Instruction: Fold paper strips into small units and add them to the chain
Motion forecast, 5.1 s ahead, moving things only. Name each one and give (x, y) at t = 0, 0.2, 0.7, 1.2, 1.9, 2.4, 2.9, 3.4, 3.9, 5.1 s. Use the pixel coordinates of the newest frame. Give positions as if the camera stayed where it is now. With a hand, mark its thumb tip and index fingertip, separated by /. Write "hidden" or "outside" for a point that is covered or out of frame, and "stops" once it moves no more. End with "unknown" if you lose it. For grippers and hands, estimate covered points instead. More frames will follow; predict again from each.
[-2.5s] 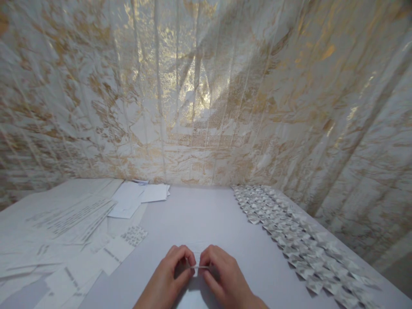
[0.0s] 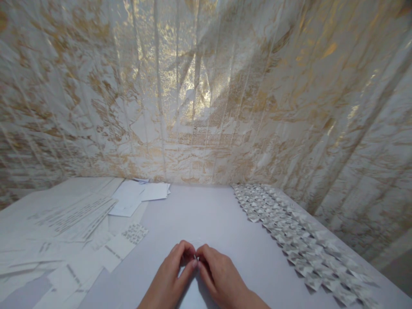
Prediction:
small folded paper unit: (196, 259) (196, 258) (197, 264) (196, 267) (198, 263) (199, 273) (201, 272) (196, 274) stops
left hand: (197, 259)/(196, 262) (200, 258)/(199, 264) (202, 272)/(209, 262) (200, 269)/(206, 256) (205, 270)/(196, 259) (201, 279)/(198, 272) (197, 277)/(198, 273) (197, 266)/(192, 274) (197, 267)/(189, 265) (198, 261)/(194, 280)
right hand: (200, 266)/(195, 265) (198, 263)/(195, 261) (198, 273)/(196, 264) (202, 268)/(195, 266) (200, 260)/(200, 261) (196, 264)/(202, 270) (199, 260)/(202, 263) (195, 270)/(200, 270) (193, 271)/(197, 263) (195, 270)/(199, 279)

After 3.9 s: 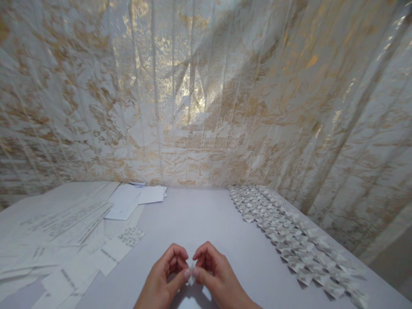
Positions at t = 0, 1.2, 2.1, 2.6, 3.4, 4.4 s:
small folded paper unit: (191, 275) (192, 272) (194, 266) (190, 267) (192, 270) (195, 253)
left hand: (193, 266)/(186, 266) (194, 261)/(190, 280) (196, 264)/(192, 283) (190, 267)/(189, 264) (194, 269)/(193, 271) (188, 252)/(188, 262)
right hand: (189, 271)/(193, 263) (191, 269)/(195, 278) (192, 267)/(195, 260) (194, 264)/(194, 263) (195, 268)/(195, 274) (204, 246)/(204, 252)

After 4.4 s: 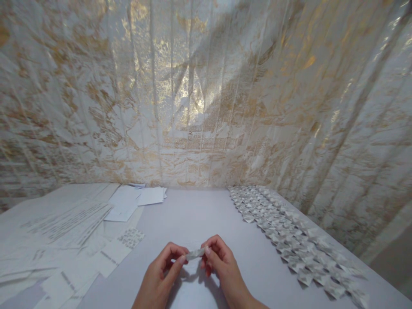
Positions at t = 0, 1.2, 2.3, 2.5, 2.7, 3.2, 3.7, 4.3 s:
small folded paper unit: (195, 254) (193, 263) (193, 270) (192, 269) (192, 267) (193, 272) (193, 268) (193, 274)
left hand: (188, 253)/(188, 263) (188, 257)/(187, 281) (188, 263)/(195, 258) (187, 260)/(195, 263) (191, 266)/(196, 267) (189, 274)/(195, 265) (187, 264)/(191, 264) (186, 282)/(193, 264)
right hand: (204, 246)/(204, 253) (195, 260)/(190, 272) (199, 263)/(198, 266) (198, 281)/(192, 267) (199, 272)/(194, 271) (200, 272)/(192, 268) (202, 273)/(192, 265) (202, 274)/(190, 260)

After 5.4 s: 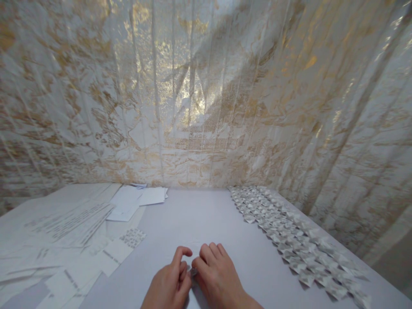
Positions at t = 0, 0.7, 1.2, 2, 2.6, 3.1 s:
small folded paper unit: (192, 271) (236, 231) (251, 224) stops
white paper strip: (118, 250) (118, 250) (118, 250) (126, 246) (130, 238) (125, 244)
right hand: (194, 261)/(195, 267) (238, 235)/(234, 235) (255, 221)/(250, 223) (231, 234)/(223, 230) (218, 263)/(203, 254) (217, 272)/(201, 253)

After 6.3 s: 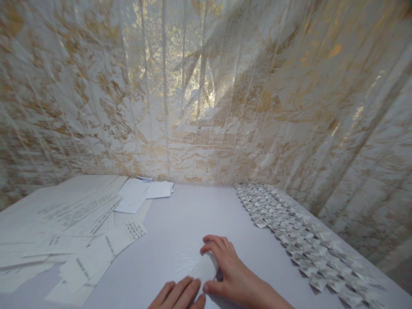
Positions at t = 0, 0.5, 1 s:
right hand: (210, 290)/(200, 257) (225, 274)/(202, 270) (211, 290)/(198, 269)

